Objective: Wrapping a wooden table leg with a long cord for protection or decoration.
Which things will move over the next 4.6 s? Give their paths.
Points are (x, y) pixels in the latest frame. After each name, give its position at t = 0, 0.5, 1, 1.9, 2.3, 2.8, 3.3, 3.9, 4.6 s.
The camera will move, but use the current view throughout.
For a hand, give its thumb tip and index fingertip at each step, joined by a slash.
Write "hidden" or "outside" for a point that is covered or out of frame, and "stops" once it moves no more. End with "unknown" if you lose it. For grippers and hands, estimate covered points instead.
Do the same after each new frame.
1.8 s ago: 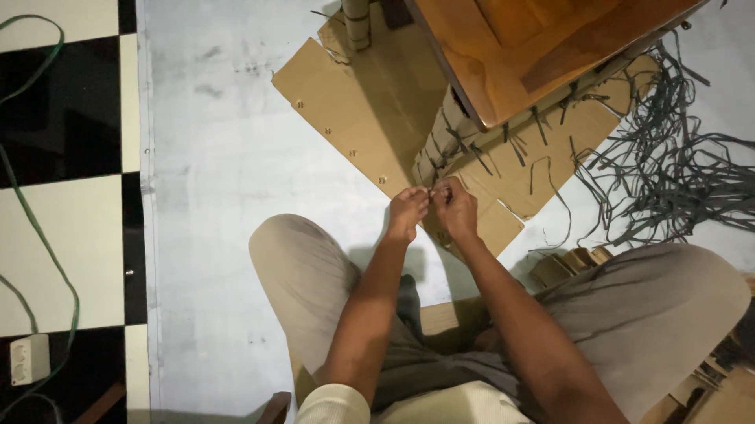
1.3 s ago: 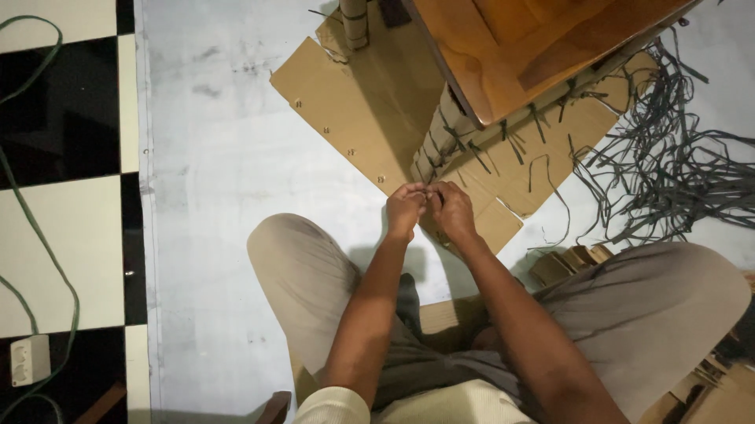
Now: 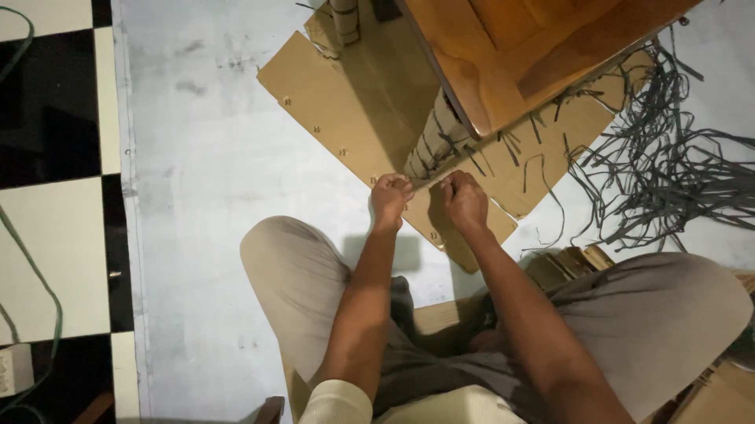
left hand: (400, 181)/(402, 177) (398, 177)/(400, 172) (404, 179)/(404, 174) (409, 178)/(412, 181) (419, 184)/(418, 184) stops
right hand: (447, 185)/(447, 185) (444, 192)/(438, 186) (430, 191)/(427, 179) (429, 191)/(425, 186) stops

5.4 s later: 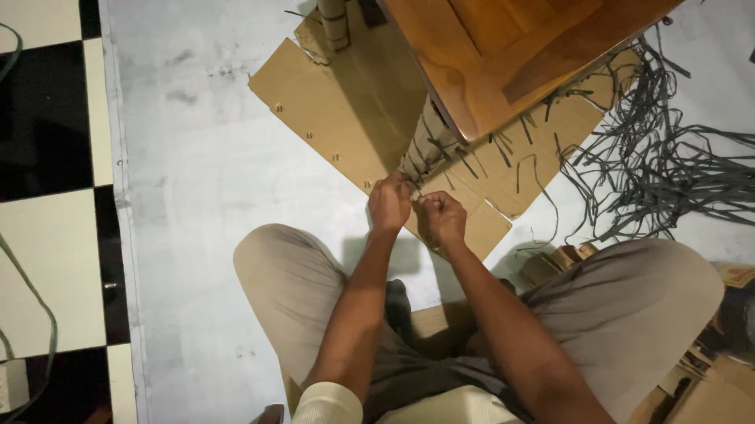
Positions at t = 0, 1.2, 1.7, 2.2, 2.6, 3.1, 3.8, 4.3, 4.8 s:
short dark cord: hidden hidden hidden (600, 210) (601, 204) (552, 203) (460, 254) (464, 209) (452, 186)
left hand: (403, 186)/(404, 188) (412, 187)/(406, 184) (461, 221)/(462, 218) (503, 246)/(502, 243) (495, 245)/(494, 241) (499, 229)/(494, 227) (471, 216)/(475, 215) (463, 251)/(464, 247) (427, 213)/(426, 204)
right hand: (428, 199)/(423, 199) (427, 230)/(421, 229) (484, 237)/(475, 236) (580, 222)/(579, 216) (591, 215)/(588, 212) (543, 223)/(535, 213) (456, 297)/(455, 298) (475, 221)/(471, 216) (465, 194)/(464, 199)

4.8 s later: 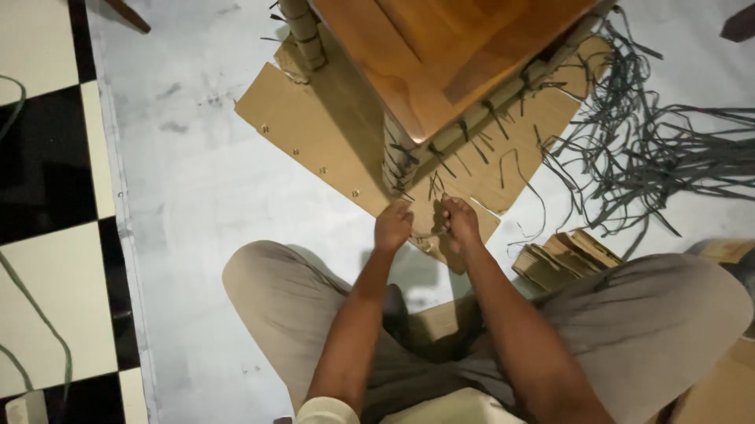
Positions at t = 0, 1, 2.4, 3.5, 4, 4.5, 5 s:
short dark cord: (433, 188) (378, 171) (412, 199) (417, 197) (415, 205) stops
left hand: (412, 218)/(411, 208) (371, 158)/(375, 162) (399, 203)/(392, 184) (411, 220)/(411, 217) (418, 220)/(414, 217) stops
right hand: (445, 195)/(445, 200) (417, 170)/(419, 170) (428, 205)/(427, 201) (448, 206)/(440, 203) (427, 221)/(421, 221) stops

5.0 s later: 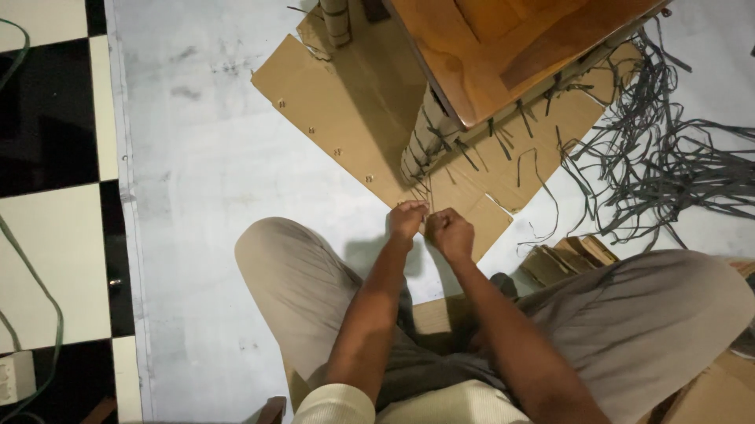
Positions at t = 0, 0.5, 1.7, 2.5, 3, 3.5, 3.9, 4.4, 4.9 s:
short dark cord: (425, 194) (420, 195) (417, 188) (416, 185) (409, 184) (412, 179) (405, 182) (409, 185) (414, 181)
left hand: (426, 208)/(426, 204) (423, 209)/(422, 205) (406, 192)/(406, 185) (414, 194)/(413, 190) (403, 185)/(388, 189) (387, 178)/(381, 188) (386, 181)/(384, 182) (406, 191)/(405, 190) (408, 184)/(408, 187)
right hand: (440, 219)/(434, 218) (435, 216)/(430, 211) (423, 198)/(420, 194) (421, 196)/(418, 195) (422, 186)/(421, 189) (430, 184)/(432, 182) (419, 191)/(415, 183) (410, 189)/(407, 185) (412, 187)/(411, 186)

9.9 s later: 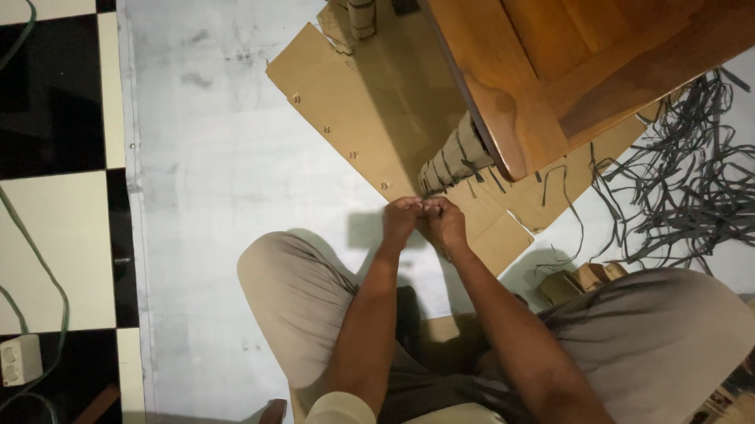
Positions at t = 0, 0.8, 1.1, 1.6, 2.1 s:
left hand: (420, 204)/(420, 199) (407, 190)/(409, 188) (405, 187)/(407, 184) (394, 167)/(392, 157) (385, 67)/(384, 49)
right hand: (431, 208)/(421, 208) (444, 196)/(442, 198) (447, 195)/(443, 199) (493, 185)/(493, 187) (600, 121)/(615, 93)

